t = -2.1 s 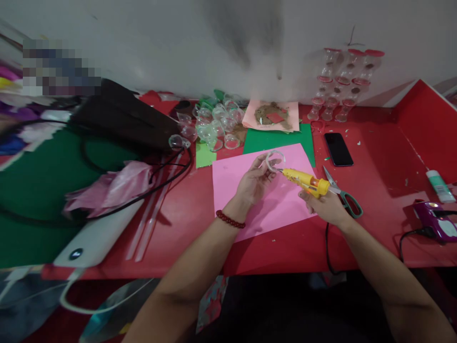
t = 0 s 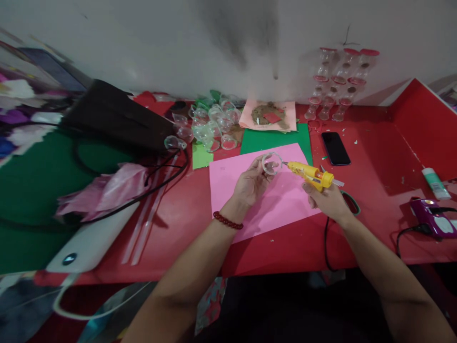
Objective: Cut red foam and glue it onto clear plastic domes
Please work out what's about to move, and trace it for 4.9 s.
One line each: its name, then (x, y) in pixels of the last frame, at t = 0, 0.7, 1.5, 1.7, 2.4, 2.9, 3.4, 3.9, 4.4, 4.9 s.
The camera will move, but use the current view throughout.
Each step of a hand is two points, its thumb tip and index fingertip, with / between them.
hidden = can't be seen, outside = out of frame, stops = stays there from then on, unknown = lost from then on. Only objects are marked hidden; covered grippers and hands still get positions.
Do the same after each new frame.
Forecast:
yellow hot glue gun: (313, 175) (314, 176) (314, 176) (314, 176) (312, 177) (312, 177) (311, 179) (308, 181) (309, 179) (341, 158)
clear plastic dome: (271, 164) (276, 172) (276, 170) (275, 170) (280, 172) (281, 173) (281, 174) (280, 174) (280, 174) (294, 184)
left hand: (266, 163)/(268, 155) (269, 163)/(276, 163) (267, 160)/(274, 163) (266, 160)/(273, 163) (274, 166)/(278, 166) (276, 167)/(280, 167) (275, 168)/(280, 168) (276, 167)/(278, 167) (275, 166)/(279, 167) (294, 188)/(295, 177)
right hand: (299, 183)/(309, 199) (302, 182)/(308, 197) (300, 183)/(311, 201) (299, 184)/(305, 197) (298, 184)/(310, 201) (298, 185)/(311, 204) (298, 186)/(309, 202) (296, 189)/(311, 205) (296, 188)/(310, 203) (341, 149)/(329, 172)

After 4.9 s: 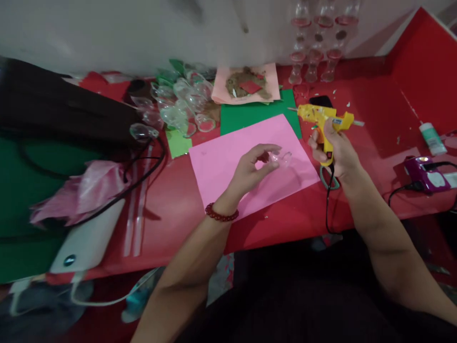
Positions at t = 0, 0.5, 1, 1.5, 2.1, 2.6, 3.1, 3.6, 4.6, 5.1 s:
yellow hot glue gun: (323, 118) (345, 112) (344, 113) (342, 113) (354, 139) stops
clear plastic dome: (280, 158) (307, 176) (309, 175) (310, 175) (306, 176) (296, 173) (291, 152) (284, 150) (282, 150) (284, 158)
pink foam sheet: (253, 166) (253, 166) (253, 166) (253, 166) (253, 166) (235, 169) (233, 147) (220, 121) (240, 129) (222, 146)
left hand: (280, 163)/(280, 151) (303, 176)/(313, 169) (306, 180)/(315, 170) (299, 180)/(315, 167) (301, 177)/(310, 170) (286, 184)/(289, 167) (280, 162)/(277, 158) (273, 150)/(267, 146) (264, 153)/(264, 149) (267, 167)/(270, 166)
right hand: (326, 109)/(316, 140) (353, 93)/(330, 128) (347, 93)/(330, 131) (339, 101)/(328, 131) (346, 143)/(358, 137) (293, 165)/(294, 168) (300, 145)/(297, 141) (293, 147)/(292, 151) (296, 165)/(291, 151) (295, 165)/(295, 167)

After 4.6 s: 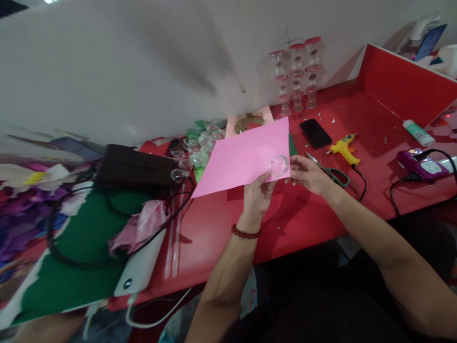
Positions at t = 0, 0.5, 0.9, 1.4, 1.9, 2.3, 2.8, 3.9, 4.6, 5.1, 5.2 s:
clear plastic dome: (279, 167) (281, 172) (293, 193) (258, 186) (264, 190) (284, 208) (271, 229) (241, 164) (249, 165) stops
pink foam sheet: (246, 157) (235, 172) (253, 187) (238, 184) (242, 182) (254, 188) (257, 184) (238, 139) (246, 137) stops
green-handled scissors: (328, 171) (328, 171) (328, 171) (328, 171) (328, 171) (328, 171) (328, 171) (276, 172) stops
left hand: (267, 172)/(267, 168) (270, 182)/(272, 181) (294, 210)/(295, 208) (263, 194)/(263, 196) (263, 207)/(265, 207) (294, 249)/(291, 240) (279, 235)/(251, 217) (234, 161)/(228, 153) (242, 164)/(235, 157) (243, 164)/(233, 154) (242, 164)/(232, 153)
right hand: (289, 175)/(286, 166) (289, 175)/(292, 177) (300, 197)/(304, 201) (299, 190)/(293, 199) (291, 192)/(284, 200) (290, 201)/(289, 203) (310, 197)/(308, 195) (267, 179)/(273, 170) (271, 185)/(272, 174) stops

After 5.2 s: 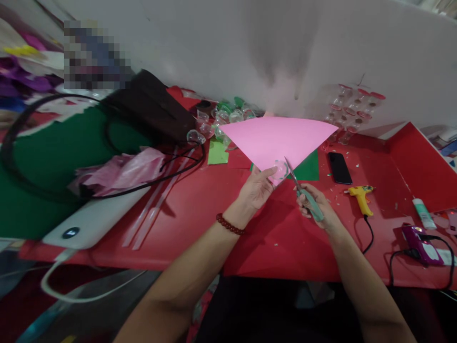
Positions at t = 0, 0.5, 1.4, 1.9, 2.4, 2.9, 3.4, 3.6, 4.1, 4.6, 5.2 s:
clear plastic dome: (279, 171) (279, 171) (277, 175) (279, 181) (278, 178) (274, 174) (274, 175) (273, 177) (277, 183) stops
pink foam sheet: (278, 142) (280, 143) (288, 151) (299, 160) (299, 158) (299, 161) (301, 160) (301, 162) (305, 162) (302, 165) (299, 168)
green-handled scissors: (303, 192) (304, 193) (306, 192) (305, 195) (303, 195) (307, 194) (307, 198) (306, 198) (307, 195) (311, 192) (310, 184)
left hand: (277, 168)/(268, 151) (276, 167)/(269, 150) (278, 177)/(273, 151) (279, 184)/(280, 159) (277, 179)/(275, 156) (280, 179)/(273, 152) (278, 179)/(272, 146) (277, 177)/(274, 151) (278, 184)/(272, 155) (271, 179)/(264, 150) (275, 185)/(265, 153)
right hand: (296, 201)/(297, 191) (296, 199)/(297, 192) (305, 196)/(300, 194) (300, 200)/(298, 196) (296, 202)/(294, 193) (307, 197)/(296, 200) (311, 194)/(294, 204) (309, 197)/(296, 205) (309, 197)/(299, 204) (304, 198)/(298, 197) (304, 191)/(298, 190)

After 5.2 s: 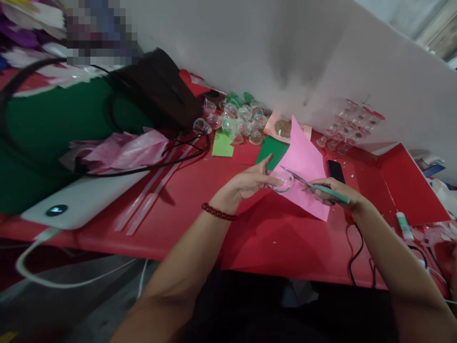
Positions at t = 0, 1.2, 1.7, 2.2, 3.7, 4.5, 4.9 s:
clear plastic dome: (283, 181) (246, 144) (251, 150) (274, 212) (260, 206) (282, 211) (281, 210)
pink foam sheet: (303, 171) (301, 186) (301, 186) (301, 186) (301, 186) (300, 194) (296, 196)
green-handled scissors: (316, 188) (306, 195) (306, 215) (343, 204) (336, 211) (330, 215) (333, 208)
left hand: (282, 185)/(272, 154) (239, 140)/(238, 136) (251, 147)/(245, 146) (274, 216)/(267, 191) (266, 206)/(256, 196) (288, 217)/(275, 196) (288, 214)/(276, 197)
right hand: (310, 194)/(301, 192) (308, 208)/(304, 199) (304, 227)/(302, 220) (326, 210)/(335, 206) (314, 203)/(325, 205) (311, 215)/(322, 210) (324, 213)/(327, 206)

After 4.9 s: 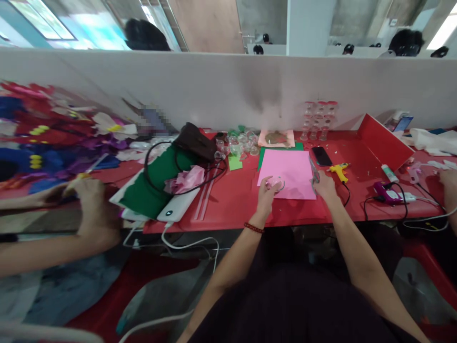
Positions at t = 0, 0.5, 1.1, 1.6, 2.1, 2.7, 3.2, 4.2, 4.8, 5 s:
clear plastic dome: (277, 183) (282, 168) (278, 168) (281, 167) (279, 168) (283, 168) (282, 168) (278, 168) stops
green-handled scissors: (315, 173) (302, 173) (311, 184) stops
left hand: (280, 182)/(272, 177) (288, 167)/(281, 163) (279, 167)/(274, 162) (281, 169)/(276, 163) (278, 167)/(274, 167) (282, 170)/(279, 160) (284, 172)/(280, 162) (275, 167)/(274, 161) (275, 167)/(272, 162) (272, 164)/(272, 162)
right hand: (314, 181)/(316, 176) (308, 178)/(305, 178) (279, 167)/(280, 167) (281, 171)/(283, 169) (292, 161)/(292, 168) (289, 163)/(289, 168) (289, 163)/(288, 169) (280, 172)/(278, 161) (279, 171)/(278, 159) (277, 174)/(277, 160)

